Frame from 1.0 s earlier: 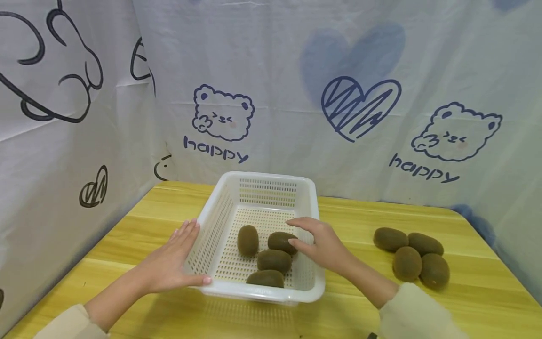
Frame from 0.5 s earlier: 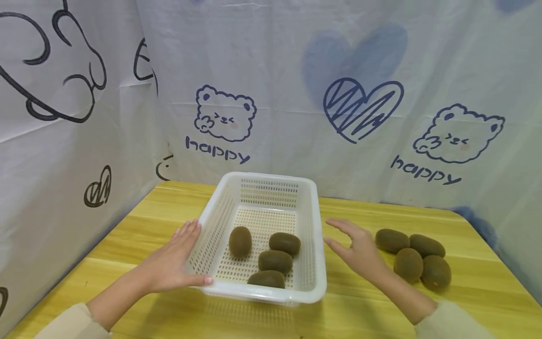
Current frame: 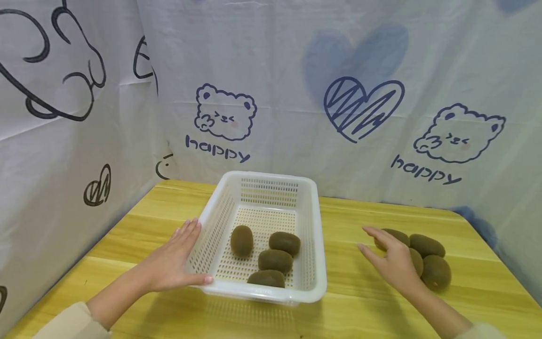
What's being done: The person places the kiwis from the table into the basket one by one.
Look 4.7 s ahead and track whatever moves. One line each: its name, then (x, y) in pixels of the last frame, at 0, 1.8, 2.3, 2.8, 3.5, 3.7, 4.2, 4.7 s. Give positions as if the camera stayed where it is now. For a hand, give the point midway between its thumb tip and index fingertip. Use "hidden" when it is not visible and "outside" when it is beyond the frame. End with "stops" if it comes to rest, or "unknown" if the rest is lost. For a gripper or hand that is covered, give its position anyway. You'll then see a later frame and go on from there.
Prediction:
brown kiwi: (416, 263) (406, 264) (401, 265) (395, 265) (390, 259) (388, 252) (374, 235) (343, 215)
right hand: (353, 232) (400, 254) (395, 257) (386, 257) (383, 250) (381, 243) (370, 227) (341, 209)

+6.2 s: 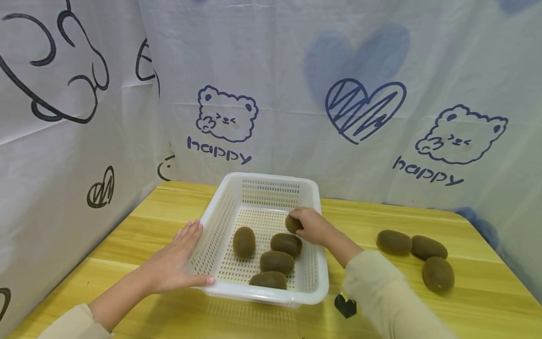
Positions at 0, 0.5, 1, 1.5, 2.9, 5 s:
brown kiwi: (394, 242) (394, 242) (394, 242) (394, 242) (393, 242) (379, 244)
right hand: (291, 222) (298, 210) (322, 207) (342, 215) (381, 235) (373, 239)

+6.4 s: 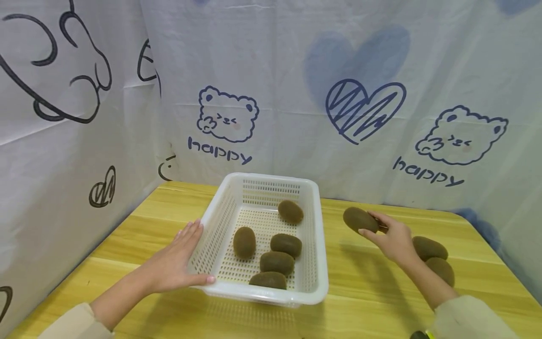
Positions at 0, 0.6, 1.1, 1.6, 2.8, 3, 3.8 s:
brown kiwi: (361, 221) (328, 211) (298, 210) (285, 219) (288, 227) stops
right hand: (357, 218) (327, 209) (299, 207) (285, 216) (302, 211) (312, 213) (341, 234)

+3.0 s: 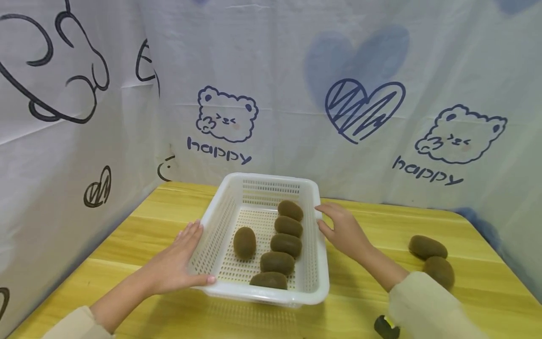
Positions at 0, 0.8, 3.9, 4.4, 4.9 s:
right hand: (312, 212) (341, 233) unknown

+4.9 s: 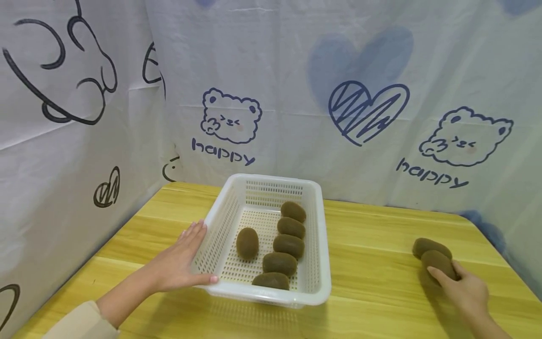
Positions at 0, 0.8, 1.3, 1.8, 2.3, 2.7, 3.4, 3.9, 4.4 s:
brown kiwi: (438, 267) (410, 254) (386, 239) (357, 236) (327, 240) (302, 243) (248, 263) (233, 270) (231, 271)
right hand: (432, 256) (402, 241) (380, 228) (352, 226) (323, 229) (300, 234) (245, 253) (230, 260) (228, 265)

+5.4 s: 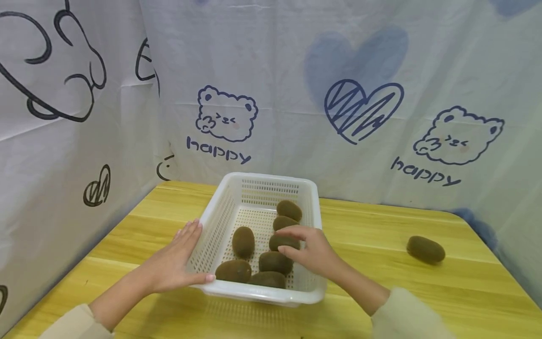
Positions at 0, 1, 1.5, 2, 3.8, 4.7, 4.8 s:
right hand: (276, 237) (333, 232) (351, 233) (367, 231) (421, 240) (416, 243) (416, 243)

